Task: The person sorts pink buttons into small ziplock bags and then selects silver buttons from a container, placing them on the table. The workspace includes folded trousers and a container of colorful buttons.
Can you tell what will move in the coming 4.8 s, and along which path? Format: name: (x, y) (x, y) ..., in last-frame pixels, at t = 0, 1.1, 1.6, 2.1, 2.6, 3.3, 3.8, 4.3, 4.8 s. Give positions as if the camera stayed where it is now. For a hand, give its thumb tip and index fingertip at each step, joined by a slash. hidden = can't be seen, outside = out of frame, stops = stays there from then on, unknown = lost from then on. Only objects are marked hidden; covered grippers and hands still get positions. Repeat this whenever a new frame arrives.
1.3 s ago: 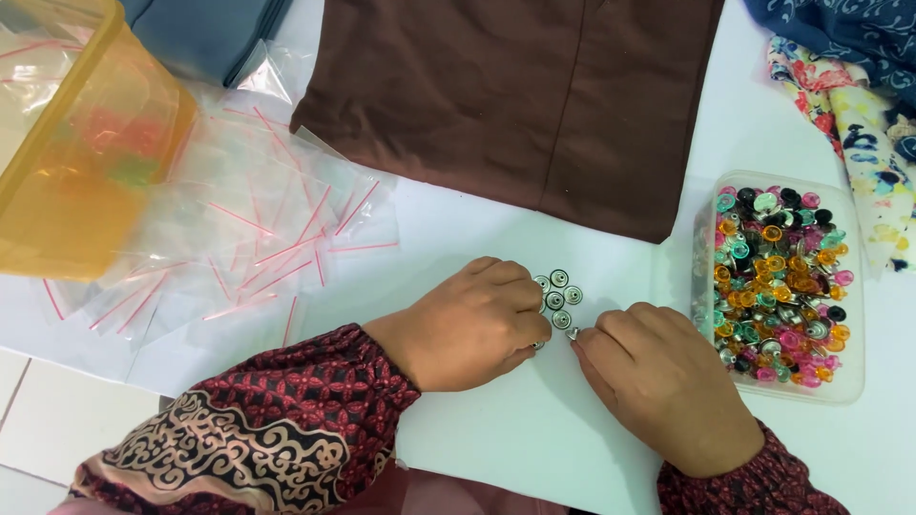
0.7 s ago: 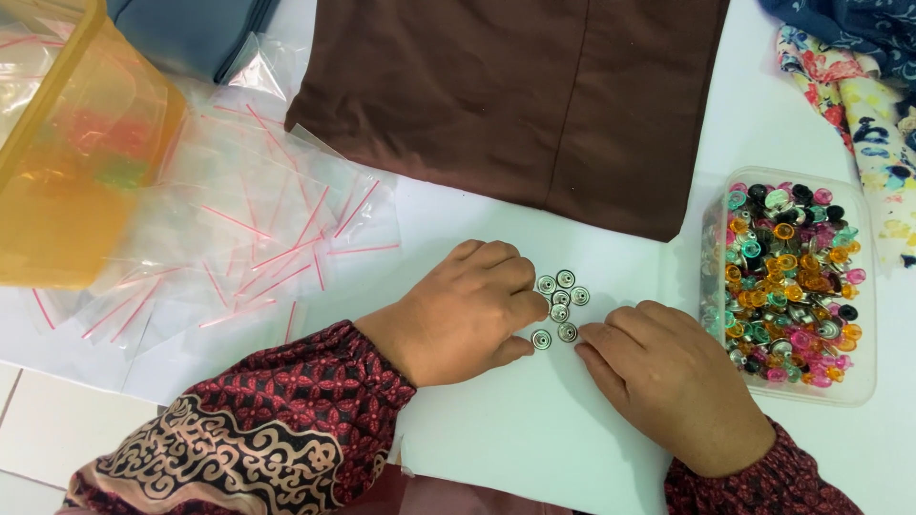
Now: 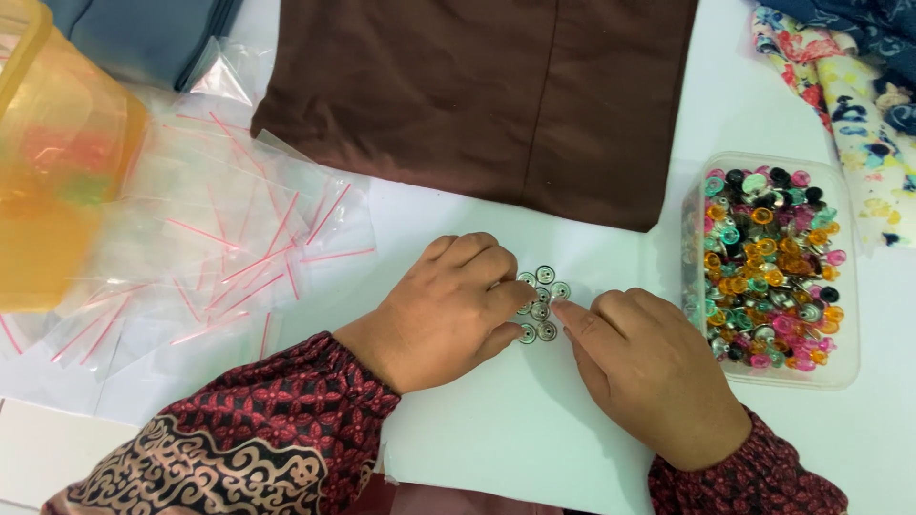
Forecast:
small clear ziplock bag: hidden hidden hidden hidden hidden (286, 371) (304, 333) (294, 354) (499, 207)
silver metal button: hidden hidden (567, 334) (562, 313) stops
left hand: (517, 330)/(527, 297) (660, 393)/(711, 334) (548, 316)/(572, 286) (541, 323)/(565, 291) (550, 341)/(566, 313) (343, 505)/(325, 417) (334, 446)/(306, 382) (327, 437)/(312, 377) (530, 331)/(543, 274)
right hand: (575, 327)/(558, 305) (775, 295)/(780, 313) (581, 335)/(577, 337) (581, 318)/(572, 303) (583, 327)/(564, 322) (344, 385)/(317, 387) (327, 332)/(310, 308) (329, 357)/(327, 373) (571, 285)/(550, 275)

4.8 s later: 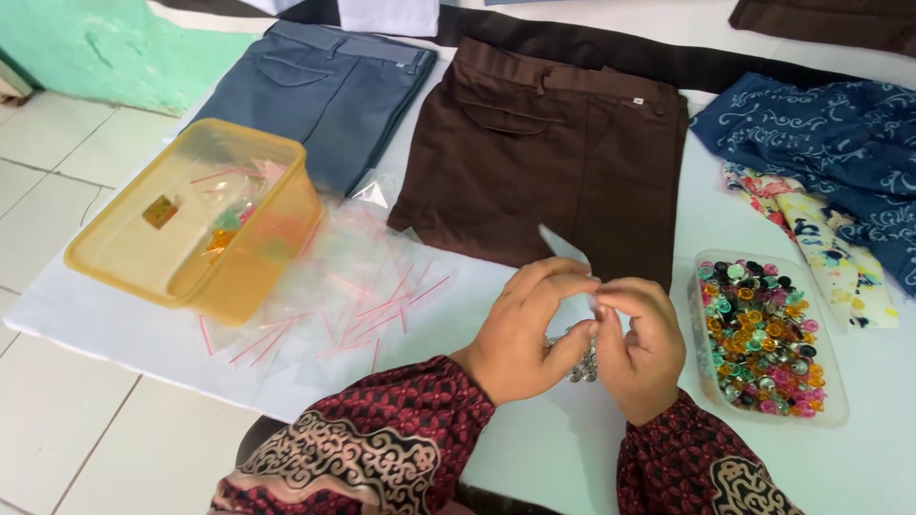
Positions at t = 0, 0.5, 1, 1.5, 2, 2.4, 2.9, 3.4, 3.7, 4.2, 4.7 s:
small clear ziplock bag: (567, 253) (614, 279) (611, 287) (610, 305) (611, 318) (615, 322) (613, 324) (558, 253) (580, 279) (604, 308) (601, 307)
silver metal button: (590, 333) (590, 333) (590, 333) (590, 333) (590, 333) (590, 333) (590, 333) (590, 333) (593, 329) (593, 338) (620, 309)
left hand: (587, 321)/(594, 284) (598, 304)/(580, 244) (572, 275)/(569, 290) (619, 341)/(624, 274) (623, 331)/(632, 287) (617, 323)/(636, 293) (623, 323)/(637, 292) (581, 280)/(568, 217) (603, 310)/(592, 238) (613, 336)/(617, 273) (600, 331)/(616, 269)
right hand: (610, 304)/(596, 298) (657, 310)/(642, 309) (654, 306)/(637, 315) (629, 312)/(618, 317) (620, 326)/(613, 328) (609, 332)/(616, 322) (625, 318)/(623, 312) (617, 333)/(609, 328) (604, 339)/(596, 326) (607, 335)/(603, 341) (640, 306)/(635, 311)

